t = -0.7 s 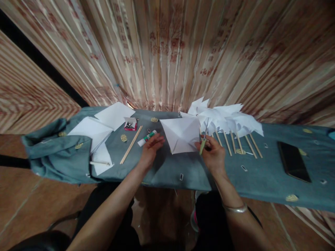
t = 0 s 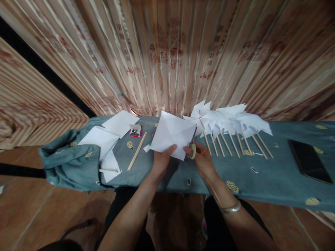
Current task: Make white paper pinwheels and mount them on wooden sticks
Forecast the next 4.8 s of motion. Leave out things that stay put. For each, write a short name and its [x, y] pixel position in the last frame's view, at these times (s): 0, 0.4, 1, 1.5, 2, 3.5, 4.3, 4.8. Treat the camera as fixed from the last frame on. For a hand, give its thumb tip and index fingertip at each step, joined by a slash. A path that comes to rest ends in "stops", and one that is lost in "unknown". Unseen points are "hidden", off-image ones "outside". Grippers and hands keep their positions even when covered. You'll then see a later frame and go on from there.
white square paper sheet: [173, 135] [161, 129] [166, 127] [168, 128] [170, 128] [169, 129] [168, 129] [170, 130]
green-handled scissors: [193, 144] [186, 155] [183, 169] [184, 168] stops
left hand: [177, 144]/[171, 136] [165, 138]/[158, 130] [170, 138]/[164, 131] [173, 139]/[167, 132] [174, 139]/[168, 132] stops
right hand: [185, 147]/[188, 147] [182, 158]/[178, 157] [177, 178]/[178, 173] [179, 177]/[178, 172] stops

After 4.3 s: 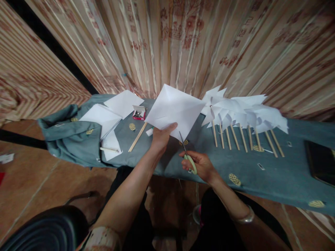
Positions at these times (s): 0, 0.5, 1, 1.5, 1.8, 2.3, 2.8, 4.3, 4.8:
white square paper sheet: [174, 112] [177, 113] [176, 113] [180, 117] [180, 117] [181, 120] [182, 120] [184, 123] [183, 123]
left hand: [178, 123]/[173, 117] [180, 126]/[175, 118] [179, 125]/[175, 120] [181, 128]/[176, 121] [181, 129]/[177, 123] [182, 130]/[178, 123] [183, 132]/[179, 123] [184, 135]/[180, 129] [184, 135]/[180, 128]

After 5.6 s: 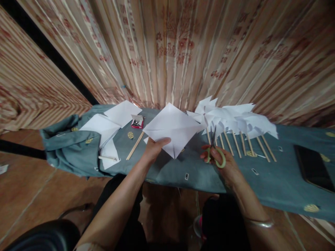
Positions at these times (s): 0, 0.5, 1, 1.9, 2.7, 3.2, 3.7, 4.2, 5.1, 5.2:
white square paper sheet: [173, 129] [189, 150] [195, 132] [164, 121] [168, 123] [169, 123] [169, 122] [168, 122] [172, 126] [172, 126]
green-handled scissors: [213, 146] [216, 143] [220, 138] [189, 149] [186, 158] stops
left hand: [171, 139]/[166, 131] [182, 159]/[181, 151] [177, 138]/[181, 138] [171, 132]/[165, 123] [174, 135]/[168, 125] [174, 136]/[168, 125] [173, 136]/[169, 128] [173, 135]/[169, 129] [176, 138]/[172, 132] [176, 138]/[172, 132]
right hand: [210, 149]/[202, 149] [209, 146]/[206, 143] [207, 139]/[209, 138] [185, 149]/[181, 150] [180, 164]/[179, 163] stops

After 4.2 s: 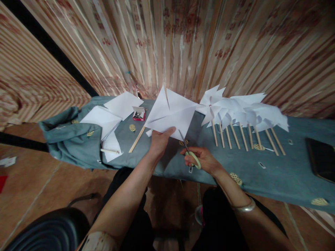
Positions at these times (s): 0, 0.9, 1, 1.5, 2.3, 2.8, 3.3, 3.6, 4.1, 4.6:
white square paper sheet: [171, 114] [176, 118] [176, 118] [175, 117] [179, 121] [179, 120] [181, 123] stops
left hand: [176, 127]/[172, 121] [179, 130]/[176, 124] [180, 131]/[176, 124] [179, 130]/[174, 121] [182, 133]/[178, 125] [182, 133]/[177, 124] [185, 136]/[180, 128] [185, 137]/[180, 129] stops

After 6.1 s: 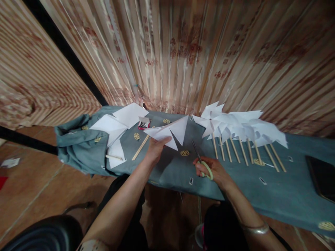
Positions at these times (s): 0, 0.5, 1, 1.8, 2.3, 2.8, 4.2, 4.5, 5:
white square paper sheet: [169, 130] [176, 138] [179, 136] [181, 143] [181, 139] [169, 146] [190, 133] [183, 137] [174, 130]
green-handled scissors: [200, 161] [217, 146] [217, 144] [202, 150] [200, 149] [188, 151] [210, 151] [204, 151] [192, 159]
left hand: [173, 138]/[169, 132] [177, 147]/[175, 144] [175, 146]/[176, 144] [174, 151]/[175, 149] [178, 158]/[181, 151] [184, 157]/[185, 155] [195, 147]/[190, 141] [190, 150]/[184, 141] [181, 143]/[176, 139]
right hand: [195, 164]/[195, 167] [206, 149]/[209, 144] [205, 146]/[208, 142] [192, 153]/[195, 147] [191, 147]/[194, 143] [179, 157]/[182, 150] [200, 150]/[200, 152] [194, 150]/[196, 152] [183, 160]/[185, 155]

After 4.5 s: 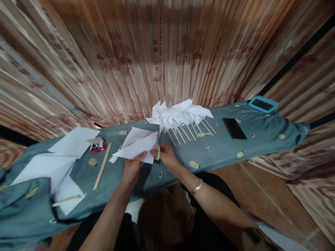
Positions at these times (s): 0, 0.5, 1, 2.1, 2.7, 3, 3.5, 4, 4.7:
white square paper sheet: [137, 145] [128, 142] [125, 140] [128, 140] stops
green-handled scissors: [158, 149] [152, 159] [151, 174] [152, 173] stops
left hand: [148, 153]/[142, 147] [138, 150]/[134, 148] [134, 148]/[131, 145] [136, 148]/[133, 145] [137, 149]/[135, 147] stops
right hand: [149, 152]/[154, 152] [143, 165]/[147, 159] [145, 185]/[146, 181] [144, 179]/[147, 180] [144, 177]/[146, 179] [144, 177]/[146, 179] [143, 178]/[147, 179] [143, 178]/[147, 180] [143, 181]/[147, 179]

